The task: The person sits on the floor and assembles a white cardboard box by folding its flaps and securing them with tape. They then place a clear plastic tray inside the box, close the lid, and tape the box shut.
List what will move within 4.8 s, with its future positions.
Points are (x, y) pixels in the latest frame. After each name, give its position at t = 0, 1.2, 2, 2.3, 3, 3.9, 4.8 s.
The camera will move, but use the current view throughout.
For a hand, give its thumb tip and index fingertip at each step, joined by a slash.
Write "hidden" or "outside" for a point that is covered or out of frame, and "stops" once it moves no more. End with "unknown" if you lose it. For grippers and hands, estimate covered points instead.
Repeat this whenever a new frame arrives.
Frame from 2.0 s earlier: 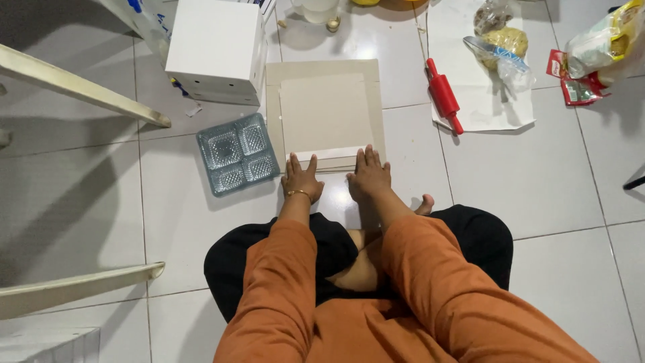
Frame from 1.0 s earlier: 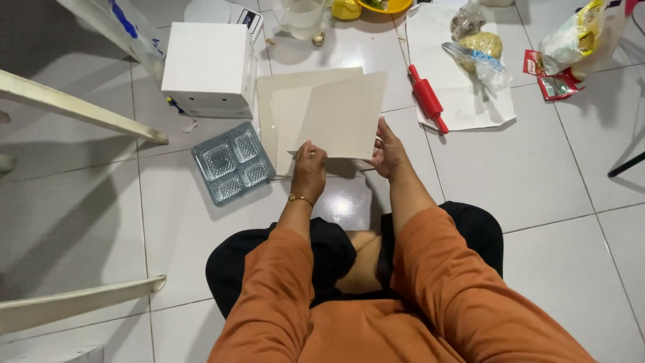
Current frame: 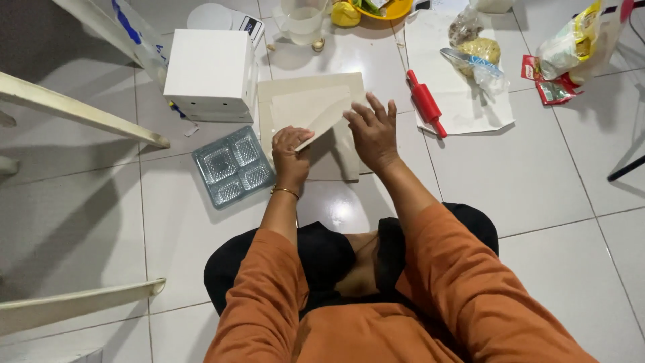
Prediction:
white and beige cardboard box blank: (324, 113) (323, 134) (319, 128) (319, 130) (321, 129) (319, 122) (316, 128)
left hand: (313, 142)/(314, 138) (318, 170)/(317, 172) (312, 163)/(297, 161) (312, 165)/(296, 161) (304, 169)/(298, 163) (280, 163)/(273, 151) (315, 178)/(310, 160)
right hand: (348, 120)/(346, 114) (344, 164)/(343, 166) (344, 157)/(360, 149) (343, 156)/(349, 139) (350, 162)/(364, 144) (361, 130)/(366, 131) (346, 156)/(347, 161)

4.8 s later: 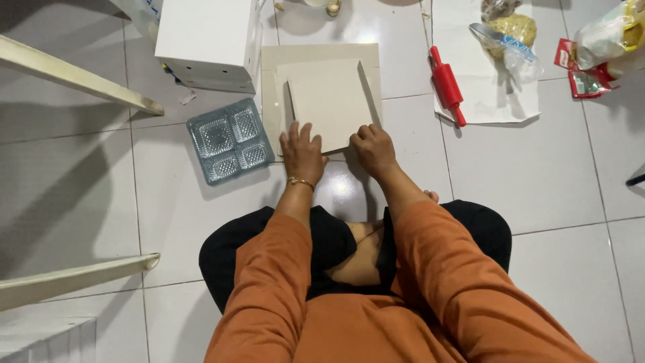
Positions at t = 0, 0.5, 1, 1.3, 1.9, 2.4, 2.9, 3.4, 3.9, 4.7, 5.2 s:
white and beige cardboard box blank: (329, 106) (331, 104) (329, 100) (331, 99) (331, 100) (330, 98) (327, 98) (335, 52) (343, 89) (330, 107) (329, 108)
left hand: (323, 160)/(319, 141) (313, 151)/(315, 153) (314, 140)/(309, 135) (324, 149)/(327, 143) (335, 162)/(329, 141) (321, 162)/(326, 140) (324, 141)/(309, 126) (337, 82)/(333, 74) (306, 113)/(293, 88) (319, 151)/(321, 153) (316, 152)/(313, 153)
right hand: (358, 139)/(359, 145) (358, 147)/(350, 145) (350, 137)/(356, 131) (352, 136)/(363, 124) (336, 162)/(343, 137) (342, 161)/(356, 133) (373, 129)/(376, 131) (335, 130)/(343, 124) (368, 97)/(371, 104) (351, 144)/(351, 146) (354, 143)/(354, 143)

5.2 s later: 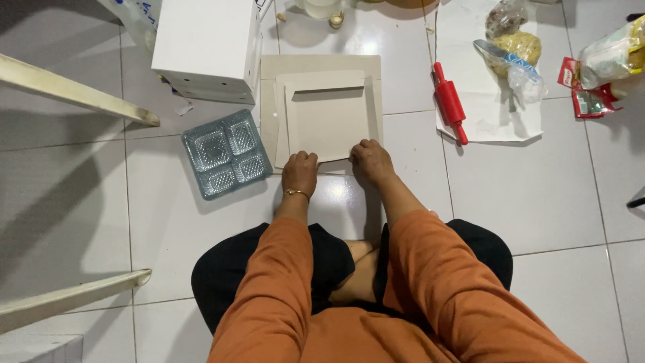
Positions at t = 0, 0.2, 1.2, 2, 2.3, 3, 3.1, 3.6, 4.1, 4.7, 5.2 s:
white and beige cardboard box blank: (330, 121) (330, 123) (333, 116) (331, 112) (332, 113) (331, 115) (329, 113) (322, 86) (334, 84) (311, 99) (353, 109)
left hand: (316, 165)/(312, 166) (310, 164)/(306, 166) (326, 151)/(314, 149) (324, 148)/(309, 140) (320, 151)/(309, 140) (308, 154)/(284, 142) (306, 150)/(283, 142) (355, 126)/(345, 112) (324, 130)/(326, 116) (313, 113)/(305, 94) (323, 133)/(329, 123)
right hand: (355, 158)/(355, 157) (356, 157)/(357, 157) (345, 149)/(354, 145) (325, 167)/(326, 146) (325, 177)/(337, 148) (358, 150)/(365, 144) (375, 139)/(389, 127) (368, 117)/(369, 122) (330, 144)/(331, 122) (327, 145)/(323, 145) (351, 110)/(367, 77)

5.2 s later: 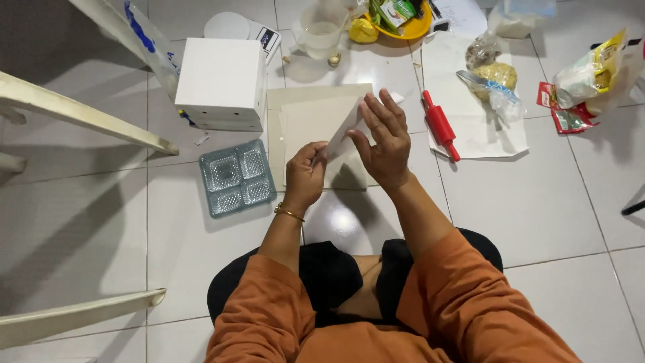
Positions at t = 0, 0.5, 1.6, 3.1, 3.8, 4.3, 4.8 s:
white and beige cardboard box blank: (350, 131) (351, 137) (337, 136) (345, 141) (344, 133) (385, 138) (346, 175)
left hand: (325, 154)/(330, 145) (318, 153)/(325, 151) (325, 146)/(307, 126) (285, 143)/(294, 147) (298, 144)/(278, 126) (336, 150)/(332, 148) (330, 148)/(332, 151)
right hand: (348, 131)/(360, 103) (350, 135)/(349, 122) (354, 131)/(353, 132) (383, 116)/(413, 90) (387, 116)/(376, 115) (335, 149)/(332, 140) (343, 149)/(341, 152)

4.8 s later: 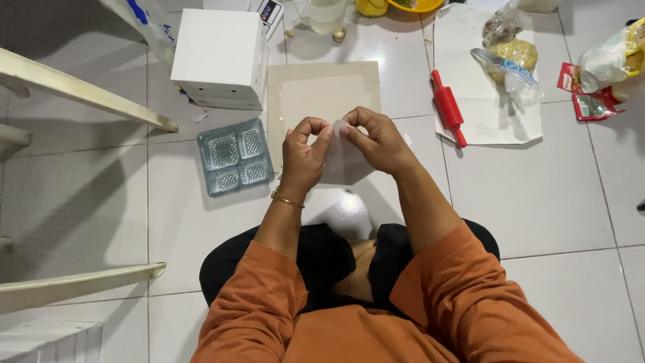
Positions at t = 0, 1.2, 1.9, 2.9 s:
white and beige cardboard box blank: (345, 156) (346, 157) (346, 149) (351, 142)
left hand: (329, 127)/(331, 131) (339, 125)/(345, 130) (333, 117)/(338, 122) (341, 136)/(341, 124)
right hand: (343, 129)/(340, 132) (348, 115)/(347, 124) (346, 140)/(346, 121) (347, 131)/(346, 127)

